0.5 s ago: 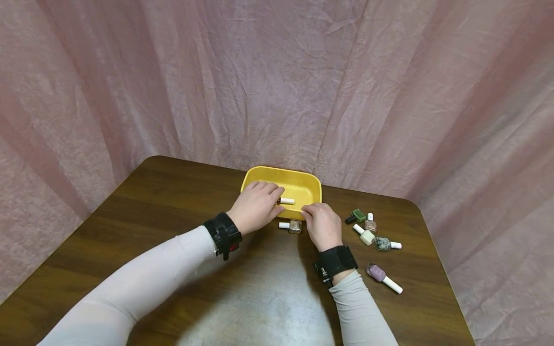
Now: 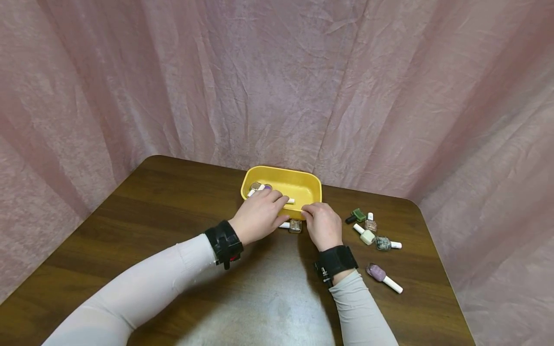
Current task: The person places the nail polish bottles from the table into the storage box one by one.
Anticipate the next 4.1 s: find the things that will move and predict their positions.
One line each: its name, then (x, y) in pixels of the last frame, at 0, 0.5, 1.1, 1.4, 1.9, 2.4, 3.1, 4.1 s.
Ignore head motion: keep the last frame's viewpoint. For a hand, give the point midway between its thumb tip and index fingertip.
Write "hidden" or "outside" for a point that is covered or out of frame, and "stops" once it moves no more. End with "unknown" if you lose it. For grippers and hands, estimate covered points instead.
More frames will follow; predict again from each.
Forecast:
left hand: (285, 208) (286, 217) (286, 227) stops

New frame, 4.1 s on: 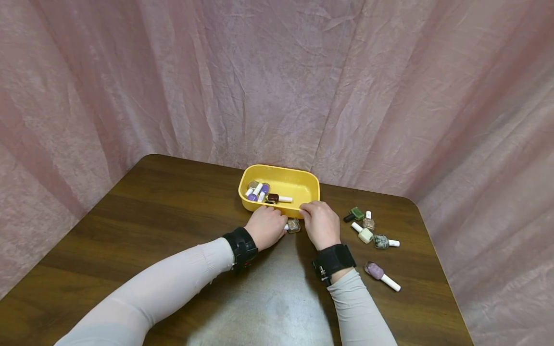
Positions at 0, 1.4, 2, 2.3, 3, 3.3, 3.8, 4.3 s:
gold glitter nail polish bottle: (292, 226) (286, 229) (286, 220) (284, 210) (279, 194) (278, 191) (279, 192) (279, 196)
left hand: (281, 226) (275, 230) (274, 221) (272, 212) (267, 196) stops

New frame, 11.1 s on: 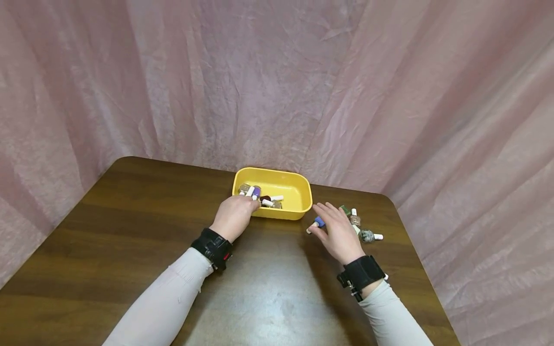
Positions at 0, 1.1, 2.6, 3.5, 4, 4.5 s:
mauve nail polish bottle: hidden hidden (369, 264) (368, 263) (365, 260) (353, 244)

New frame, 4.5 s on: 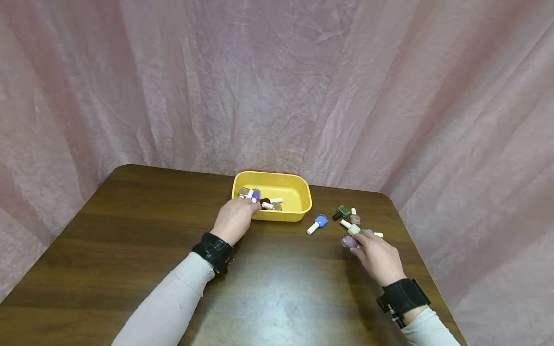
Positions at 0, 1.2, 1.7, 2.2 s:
mauve nail polish bottle: (352, 243) (316, 205) (300, 199) (290, 199)
right hand: (349, 244) (313, 207) (299, 201) (288, 201)

